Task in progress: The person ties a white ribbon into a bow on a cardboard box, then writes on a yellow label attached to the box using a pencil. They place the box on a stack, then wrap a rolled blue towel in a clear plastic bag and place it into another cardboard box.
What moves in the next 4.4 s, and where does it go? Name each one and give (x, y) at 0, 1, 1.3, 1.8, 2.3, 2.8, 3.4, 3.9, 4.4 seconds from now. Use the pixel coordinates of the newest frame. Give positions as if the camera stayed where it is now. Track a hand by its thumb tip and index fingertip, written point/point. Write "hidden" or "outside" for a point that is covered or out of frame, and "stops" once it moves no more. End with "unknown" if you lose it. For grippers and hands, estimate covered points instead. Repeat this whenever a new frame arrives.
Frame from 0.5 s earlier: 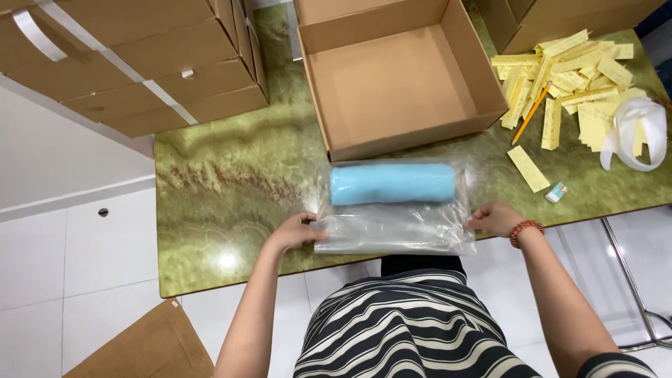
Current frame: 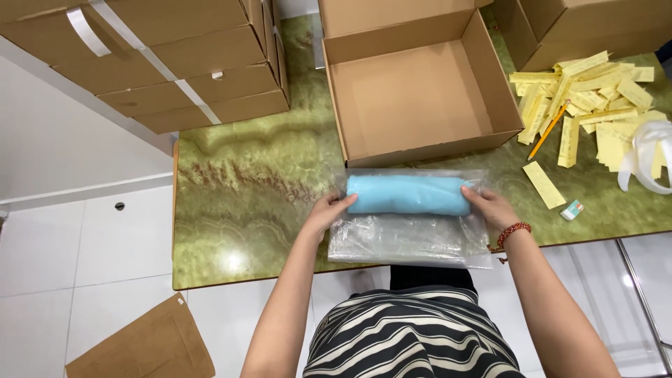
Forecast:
rolled blue towel in clear plastic bag: (408, 210) (437, 116) (434, 66) (413, 89) (406, 94) (406, 94) hidden hidden hidden
brown cardboard box with hinged lid: (415, 92) (415, 92) (415, 92) (415, 92) (410, 54) (415, 51) (422, 90) (415, 94) (409, 106)
left hand: (355, 193)/(339, 193) (366, 118)/(352, 111) (375, 68)/(360, 70) (369, 95)/(349, 88) (340, 134)/(335, 112) (324, 121)/(321, 107) (316, 124)/(314, 120) (314, 111)/(313, 106) (330, 132)/(321, 128)
right hand: (459, 187)/(467, 191) (498, 104)/(514, 72) (484, 42)/(492, 22) (459, 62)/(472, 40) outside (487, 18)/(498, 7) (540, 106)/(542, 95) (531, 159)/(508, 129) (492, 151)/(507, 118)

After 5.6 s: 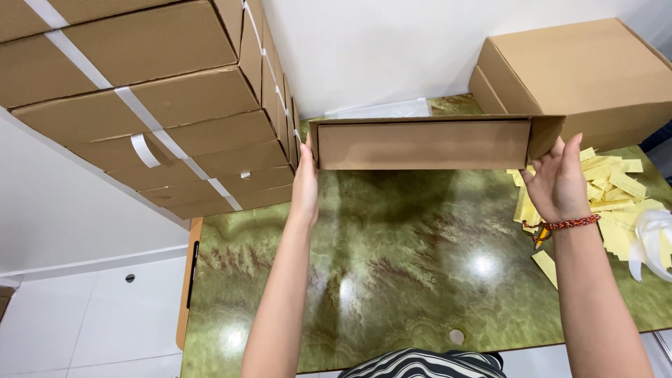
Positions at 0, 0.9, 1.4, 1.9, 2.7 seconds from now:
brown cardboard box with hinged lid: (425, 144) (425, 163) (412, 195) (406, 193) (406, 201)
left hand: (303, 146)/(307, 136) (324, 172)/(318, 164) (352, 234)/(334, 228) (347, 235)/(330, 228) (400, 287)/(378, 277)
right hand: (579, 136)/(536, 122) (529, 160)/(522, 150) (497, 231)/(505, 232) (480, 297)/(486, 282) (660, 306)/(655, 292)

